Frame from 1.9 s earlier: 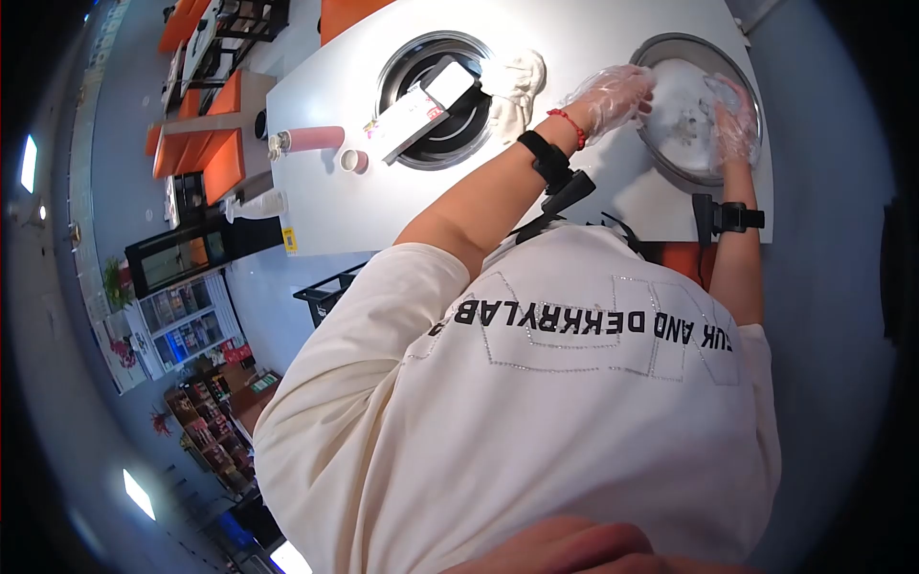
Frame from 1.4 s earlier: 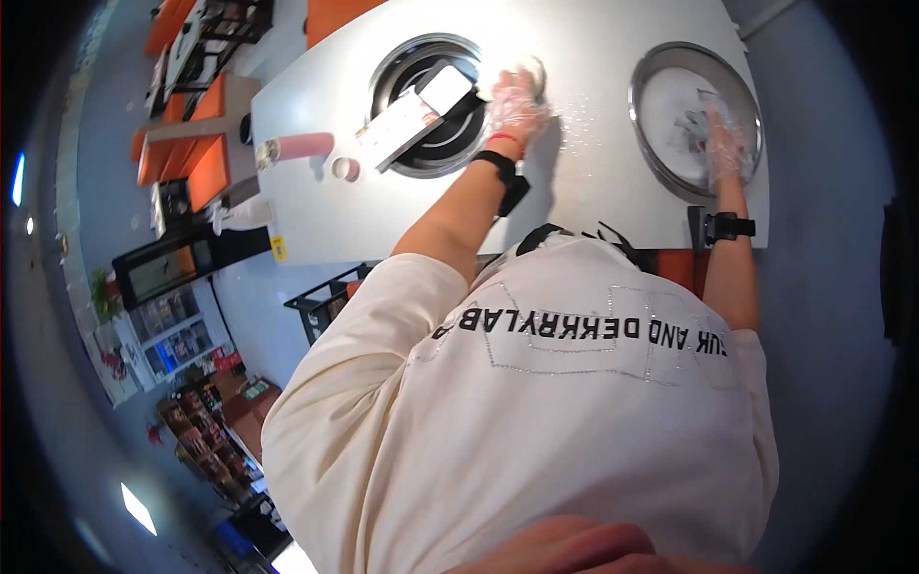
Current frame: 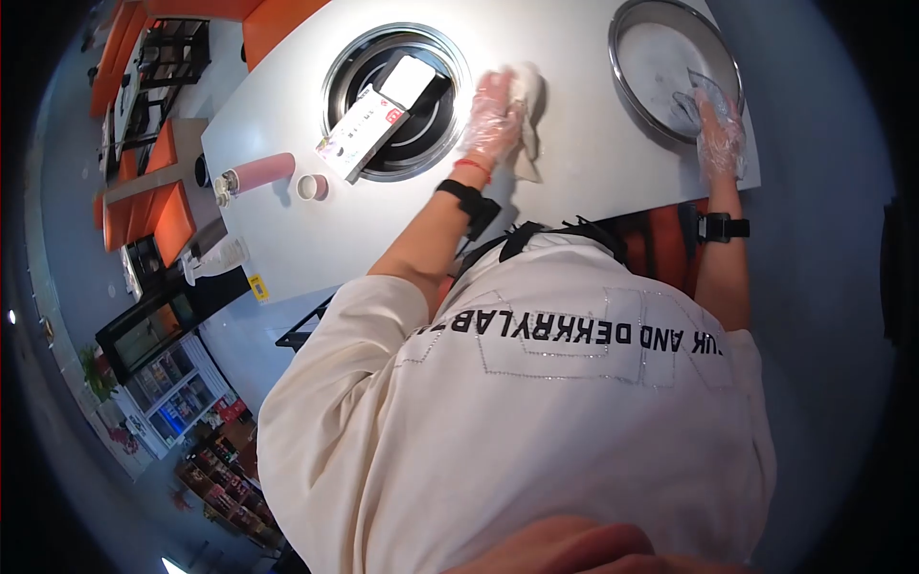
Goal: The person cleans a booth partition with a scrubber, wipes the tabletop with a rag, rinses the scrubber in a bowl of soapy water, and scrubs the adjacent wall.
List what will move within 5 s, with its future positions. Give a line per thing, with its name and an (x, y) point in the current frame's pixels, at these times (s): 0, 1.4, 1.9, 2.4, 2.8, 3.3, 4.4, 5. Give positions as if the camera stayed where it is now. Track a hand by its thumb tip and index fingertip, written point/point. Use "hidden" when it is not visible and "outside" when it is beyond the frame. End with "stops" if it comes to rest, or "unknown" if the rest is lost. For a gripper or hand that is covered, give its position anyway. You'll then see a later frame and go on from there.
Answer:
gray scrubber cloth: (699, 100) (714, 98) (717, 100) (715, 102) (709, 107) (718, 104) (689, 68) (654, 78)
cream cloth rag: (518, 115) (596, 141) (569, 72) (578, 93) (636, 188) (578, 104) (582, 67) (582, 67)
left hand: (518, 107)/(517, 76) (612, 168)/(618, 135) (584, 76)/(573, 45) (585, 114)/(586, 81) (623, 220)/(650, 200) (581, 123)/(589, 96) (672, 67)/(658, 59) (642, 83)/(651, 80)
right hand: (700, 93)/(712, 92) (716, 92)/(726, 92) (722, 90)/(730, 89) (717, 96)/(727, 94) (711, 101)/(722, 100) (731, 94)/(728, 99) (712, 85)/(712, 71) (662, 97)/(659, 85)

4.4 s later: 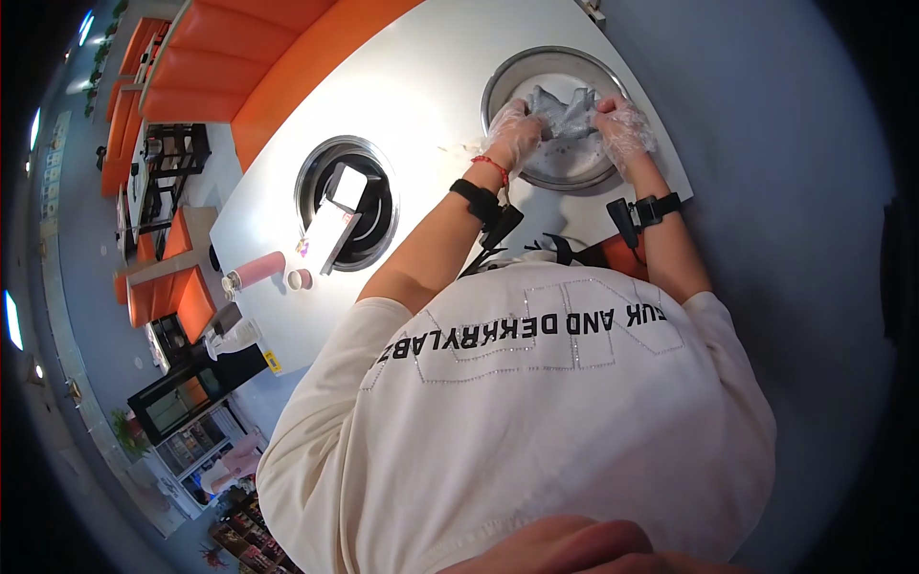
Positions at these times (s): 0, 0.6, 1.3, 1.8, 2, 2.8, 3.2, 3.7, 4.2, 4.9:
gray scrubber cloth: (563, 113) (545, 132) (564, 113) (552, 128) (550, 127) (553, 92) (548, 88) (553, 98) (560, 103) (558, 73)
left hand: (540, 122)/(531, 118) (529, 143)/(541, 135) (546, 126)/(535, 114) (534, 121)/(520, 104) (540, 124)/(523, 107) (570, 123)/(544, 92) (561, 117)/(557, 108) (577, 125)/(568, 127) (570, 118)/(566, 119) (558, 114)/(557, 111)
right hand: (593, 119)/(593, 104) (558, 147)/(556, 134) (576, 106)/(574, 91) (574, 127)/(570, 117) (573, 130)/(573, 124) (560, 98)/(551, 72) (550, 98)/(545, 61) (545, 96)/(547, 79) (547, 88)/(553, 75) (533, 76)/(551, 59)

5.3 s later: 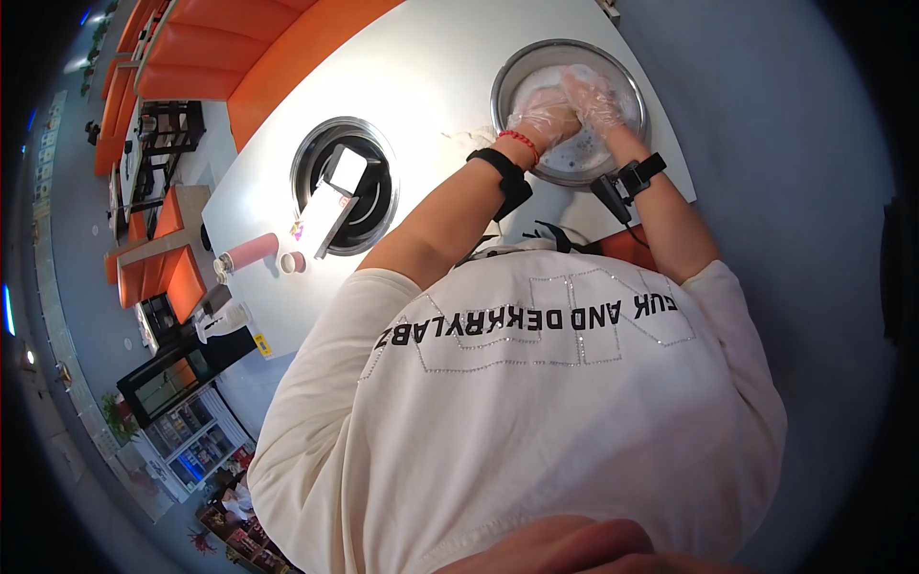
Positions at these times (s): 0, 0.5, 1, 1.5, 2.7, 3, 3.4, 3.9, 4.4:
gray scrubber cloth: (570, 92) (578, 107) (581, 95) (560, 99) (612, 148) (608, 173) (720, 185) (725, 159) (730, 162)
left hand: (575, 113)/(572, 113) (565, 112)/(561, 101) (588, 115)/(567, 87) (563, 99)/(558, 85) (613, 149)/(604, 124) (615, 163)/(611, 156) (515, 110)/(511, 102) (464, 124)/(461, 120) (470, 135)/(468, 133)
right hand: (555, 84)/(578, 71) (575, 78)/(579, 87) (585, 98)/(582, 84) (609, 98)/(610, 82) (618, 142)/(618, 130) (615, 171)/(608, 152) (736, 180)/(721, 182) (726, 158)/(723, 158) (744, 165)/(731, 163)

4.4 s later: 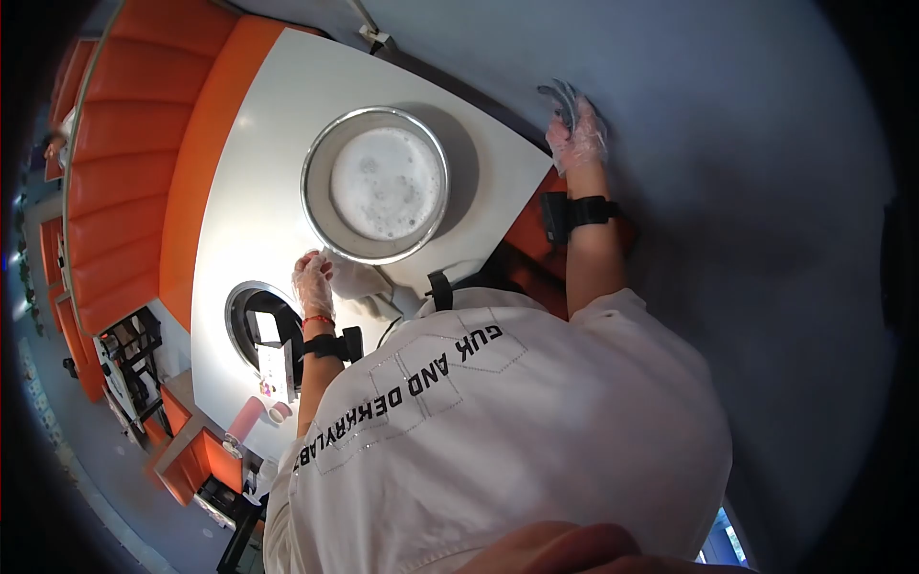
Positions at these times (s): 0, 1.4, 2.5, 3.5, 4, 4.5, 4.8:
gray scrubber cloth: (563, 102) (540, 96) (549, 101) (511, 73) (491, 83) (481, 81) (448, 11)
left hand: (320, 255)/(319, 252) (359, 264)/(355, 255) (355, 265)/(353, 255) (353, 257)/(349, 252) stops
right hand: (580, 94)/(565, 102) (558, 87)/(548, 91) (555, 92)/(545, 101) (519, 67)/(509, 72) (503, 67)/(496, 67) (481, 61)/(475, 65) (456, 23)/(451, 32)

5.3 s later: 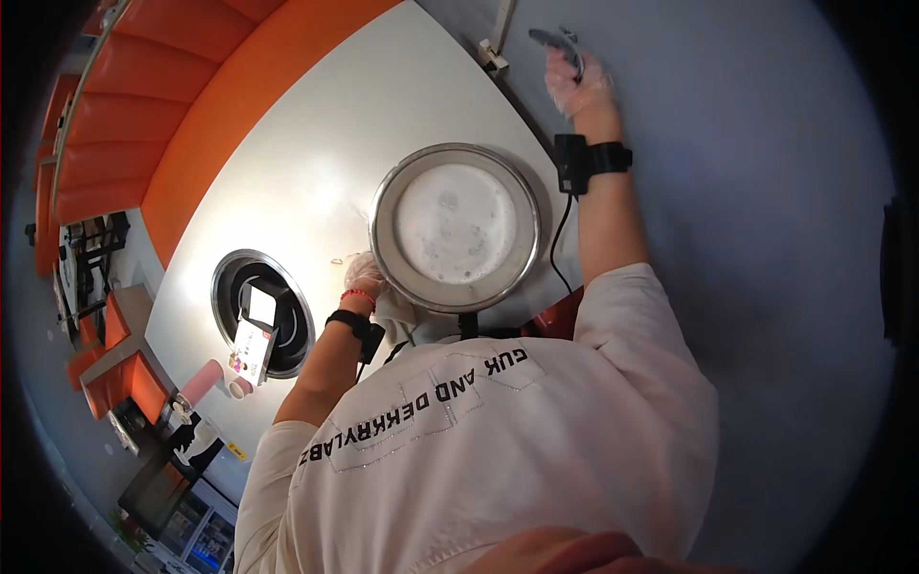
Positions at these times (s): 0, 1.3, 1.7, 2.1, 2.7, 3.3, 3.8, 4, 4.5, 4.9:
gray scrubber cloth: (561, 47) (609, 210) (614, 335) (582, 389) (586, 375) (548, 266) (568, 299) (573, 316) (575, 297) (601, 251)
left hand: (390, 266)/(383, 267) (380, 271)/(380, 259) (364, 262)/(362, 252) (398, 298)/(382, 286) (429, 325)/(416, 300) (469, 347)/(485, 324) (489, 353)/(496, 330) (496, 348)/(507, 328) (533, 320)/(550, 305) (544, 310)/(562, 293)
right hand: (561, 59)/(555, 65) (604, 201)/(601, 205) (616, 333)/(608, 334) (585, 388)/(574, 391) (589, 376)/(586, 372) (551, 269)/(544, 268) (569, 306)/(568, 301) (576, 322)/(574, 314) (582, 305)/(577, 296) (605, 250)/(597, 246)

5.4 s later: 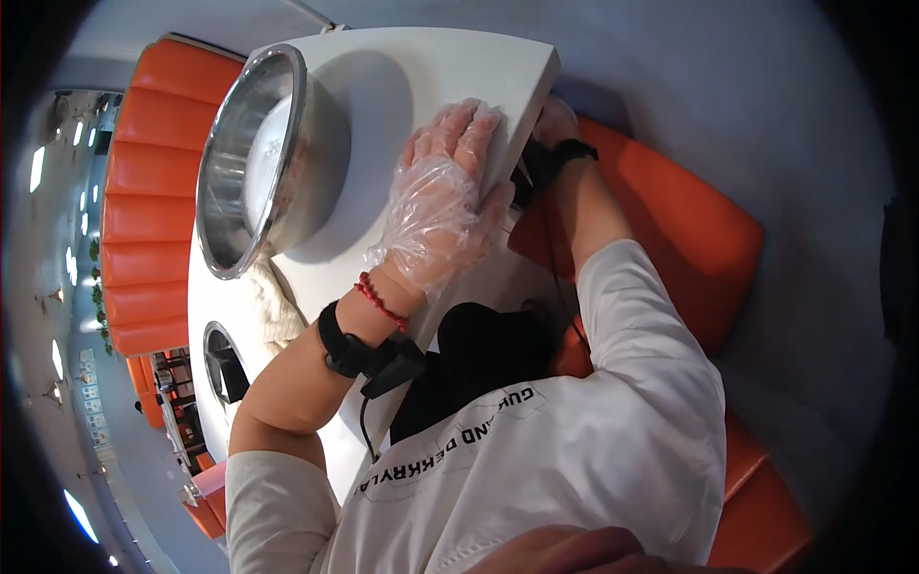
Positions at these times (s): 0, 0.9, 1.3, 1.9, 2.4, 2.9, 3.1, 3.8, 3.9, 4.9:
gray scrubber cloth: (618, 103) (635, 100) (721, 171) (689, 233) (707, 82) hidden hidden outside outside (260, 141)
left hand: (497, 188)/(490, 116) (499, 188)/(490, 123) (496, 185)/(484, 127) (447, 362)/(427, 293) (338, 364)/(330, 319) (304, 349)/(308, 310) (299, 351)/(303, 310) (289, 355)/(297, 311) (293, 355)/(301, 311) (259, 332)/(276, 301)
right hand: (525, 107)/(535, 102) (652, 102)/(639, 105) (742, 178)/(726, 162) (702, 262)/(727, 207) (727, 97)/(775, 28) unknown

